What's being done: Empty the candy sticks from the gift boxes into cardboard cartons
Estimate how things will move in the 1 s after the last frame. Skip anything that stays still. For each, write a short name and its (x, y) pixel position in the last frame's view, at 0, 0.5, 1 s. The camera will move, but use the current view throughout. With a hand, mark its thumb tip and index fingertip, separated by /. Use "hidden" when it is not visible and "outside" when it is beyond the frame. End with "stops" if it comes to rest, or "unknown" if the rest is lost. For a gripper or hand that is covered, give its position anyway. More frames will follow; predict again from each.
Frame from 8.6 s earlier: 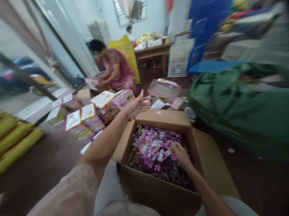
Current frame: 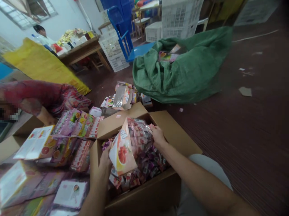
orange grapefruit-print gift box: (130, 144) (125, 154) (114, 159)
right hand: (147, 124)/(150, 129) (136, 131)/(139, 135) (126, 137)/(130, 142)

